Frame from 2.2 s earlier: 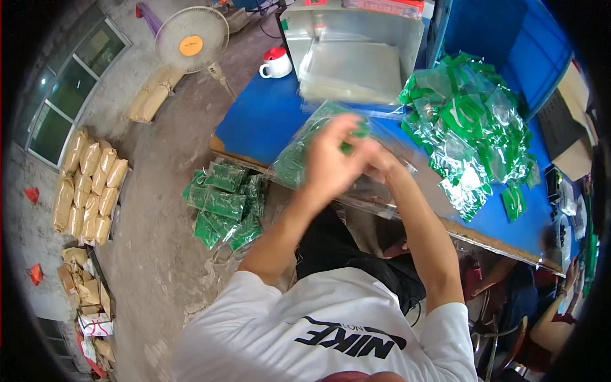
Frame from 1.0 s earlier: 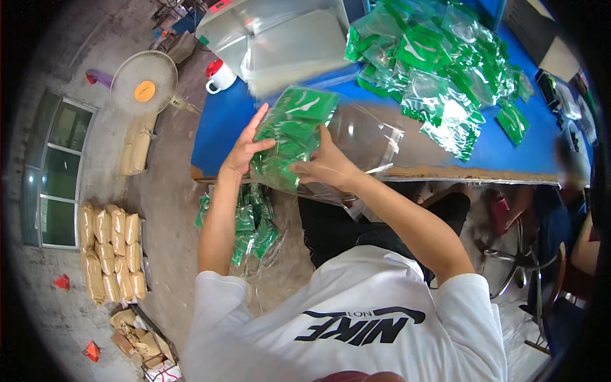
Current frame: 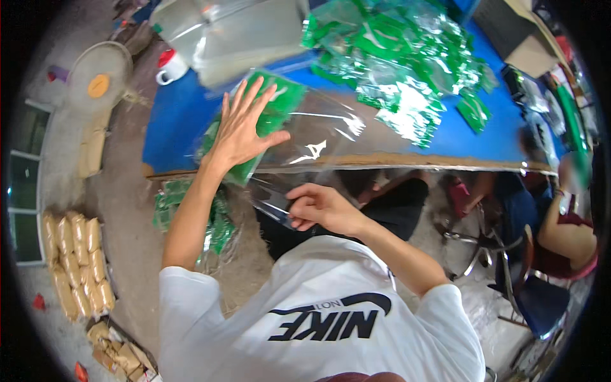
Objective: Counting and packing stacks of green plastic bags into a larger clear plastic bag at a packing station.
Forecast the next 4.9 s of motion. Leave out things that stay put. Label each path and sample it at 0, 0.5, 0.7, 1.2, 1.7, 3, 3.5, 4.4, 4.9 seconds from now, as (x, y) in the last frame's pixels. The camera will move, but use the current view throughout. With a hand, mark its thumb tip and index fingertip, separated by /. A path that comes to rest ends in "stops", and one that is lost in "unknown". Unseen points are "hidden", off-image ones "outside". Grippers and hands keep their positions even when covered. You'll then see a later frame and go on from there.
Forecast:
large clear plastic bag with green packets: (267, 134) (245, 134) (200, 138) (192, 143) stops
stack of green and clear plastic bags: hidden hidden hidden (296, 117) (291, 163) (290, 169) (279, 178) (292, 171) (283, 175)
left hand: (278, 127)/(270, 86) (254, 143)/(266, 116) (208, 158)/(220, 133) (302, 184)/(306, 199) (297, 168)/(299, 159) (297, 182)/(297, 171) (297, 198)/(293, 184) (295, 191)/(295, 180) (286, 198)/(288, 184)
right hand: (295, 210)/(288, 199) (383, 89)/(413, 71) (367, 103)/(393, 80) (298, 157)/(301, 119) (333, 120)/(347, 108) (316, 103)/(342, 70) (306, 159)/(303, 163) (330, 168)/(319, 166) (330, 172)/(324, 146)

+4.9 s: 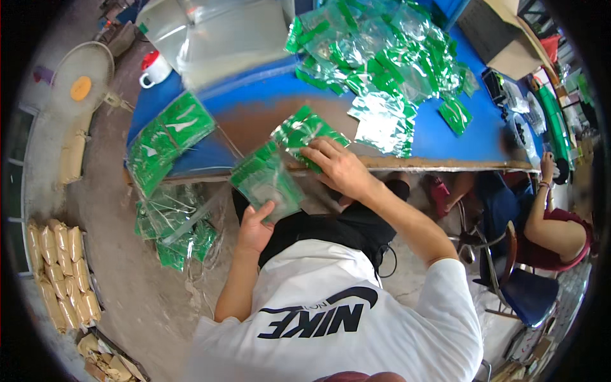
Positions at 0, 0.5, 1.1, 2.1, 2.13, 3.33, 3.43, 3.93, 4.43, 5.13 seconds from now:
stack of green and clear plastic bags: (266, 180) (281, 173) (288, 174) (261, 188) (261, 189) (273, 184) (275, 183) (273, 181) (262, 184) (262, 193)
left hand: (270, 203)/(271, 189) (284, 195)/(287, 180) (287, 193)/(288, 179) (265, 217)/(269, 191) (265, 217)/(272, 189) (270, 210)/(269, 193) (272, 209)/(270, 191) (268, 209)/(268, 190) (265, 214)/(258, 193) (264, 220)/(261, 200)
right hand: (313, 176)/(307, 150) (347, 130)/(373, 111) (316, 175)/(321, 168) (318, 181)/(314, 150) (320, 179)/(318, 153) (368, 66)/(359, 45) (370, 63)/(362, 44) (346, 57)/(357, 29) (301, 109)/(314, 74) (299, 164)/(306, 123)

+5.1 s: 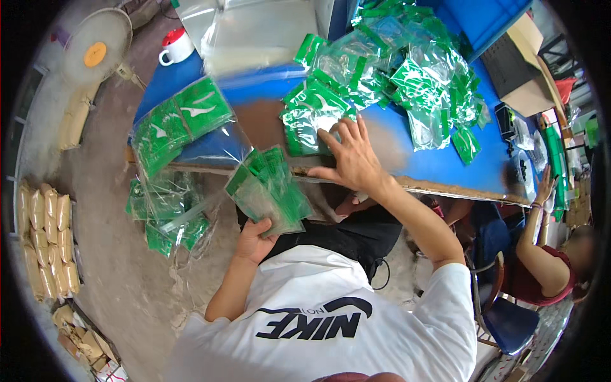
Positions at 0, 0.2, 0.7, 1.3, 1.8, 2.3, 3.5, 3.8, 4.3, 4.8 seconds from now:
stack of green and clear plastic bags: (268, 190) (276, 189) (282, 187) (278, 185) (272, 178) (260, 180) (259, 183) (272, 175) (262, 194) (275, 179)
left hand: (267, 219)/(266, 197) (274, 219)/(276, 198) (287, 209)/(286, 191) (284, 209)/(280, 188) (273, 207)/(277, 184) (252, 208)/(255, 182) (258, 213)/(261, 190) (267, 201)/(265, 182) (256, 225)/(261, 196) (269, 208)/(271, 186)
right hand: (313, 168)/(326, 128) (316, 178)/(327, 143) (325, 110)/(342, 95) (319, 180)/(328, 147) (322, 166)/(314, 179) (307, 173)/(303, 145) (306, 150)/(313, 128) (299, 118)/(308, 111) (325, 179)/(321, 146) (324, 107)/(335, 87)

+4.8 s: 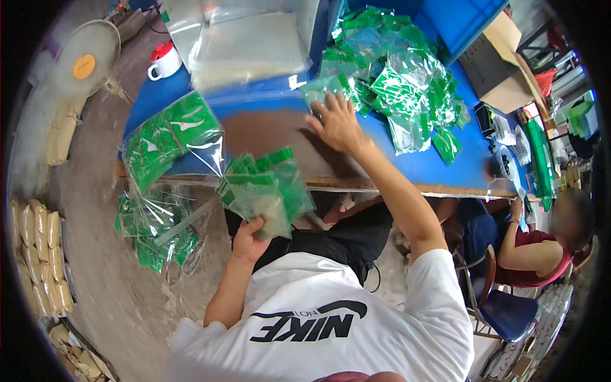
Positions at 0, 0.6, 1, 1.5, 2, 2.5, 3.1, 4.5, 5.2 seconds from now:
stack of green and clear plastic bags: (264, 191) (255, 191) (261, 191) (266, 183) (258, 191) (263, 188) (276, 182) (285, 179) (274, 187)
left hand: (259, 219)/(260, 198) (253, 221)/(253, 199) (254, 221)/(256, 198) (261, 216)/(264, 195) (245, 224)/(255, 198) (260, 212)/(261, 193) (274, 210)/(278, 188) (275, 215)/(276, 192) (261, 218)/(269, 193)
right hand: (309, 120)/(318, 100) (313, 158)/(313, 140) (309, 125)/(329, 102) (317, 172)/(309, 155) (310, 141)/(315, 129) (308, 143)/(323, 130) (332, 120)/(348, 111) (377, 106)/(390, 88) (343, 136)/(348, 117)

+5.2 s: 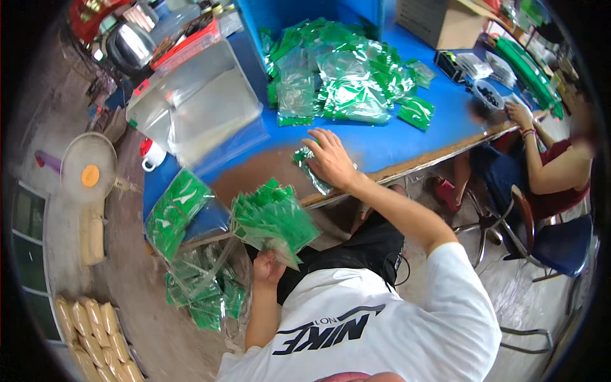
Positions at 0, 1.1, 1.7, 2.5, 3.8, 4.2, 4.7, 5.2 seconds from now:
stack of green and clear plastic bags: (273, 221) (277, 222) (251, 182) (268, 166) (275, 169) (280, 197) (289, 208) (274, 210)
left hand: (270, 251)/(271, 227) (271, 251)/(278, 228) (277, 215)/(262, 189) (279, 188)/(243, 148) (289, 195)/(265, 162) (292, 220)/(276, 186) (294, 229)/(279, 191) (286, 228)/(275, 203)
right hand: (313, 153)/(308, 135) (331, 180)/(332, 162) (285, 214)/(296, 129) (281, 194)/(283, 135) (290, 199)/(286, 153) (303, 202)/(298, 184) (302, 204)/(295, 183) (288, 242)/(288, 194)

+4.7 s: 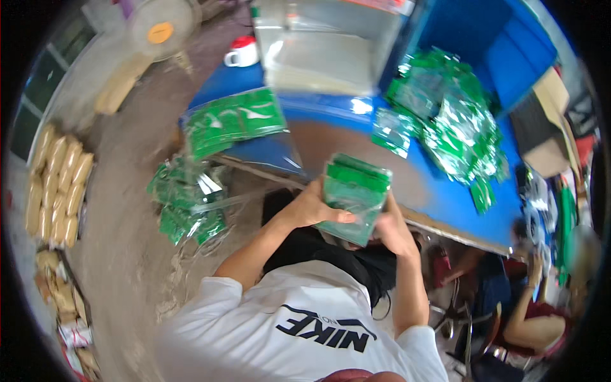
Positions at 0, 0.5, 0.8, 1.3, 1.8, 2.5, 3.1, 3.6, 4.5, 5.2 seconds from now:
large clear plastic bag with green packets: (239, 131) (239, 131) (239, 131) (239, 131) (239, 131) (239, 131) (233, 129) (240, 135) (276, 137) (278, 145)
stack of green and clear plastic bags: (354, 198) (339, 190) (371, 179) (364, 196) (348, 217) (345, 208) (296, 183) (299, 178) (286, 143) (279, 138)
left hand: (349, 219)/(352, 176) (341, 213)/(339, 183) (337, 192)/(335, 162) (337, 212)/(343, 172) (329, 201)/(320, 167) (241, 185)/(249, 156) (242, 150)/(245, 143) (272, 144)/(275, 138) (290, 120)/(294, 113) (244, 115)/(257, 113)
right hand: (378, 205)/(369, 179) (337, 227)/(356, 183) (362, 202)/(381, 172) (362, 218)/(433, 173) (339, 233)/(346, 195) (361, 199)/(349, 194) (302, 170)/(302, 162) (297, 166)/(292, 165) (304, 111)/(268, 120) (303, 112)/(280, 115)

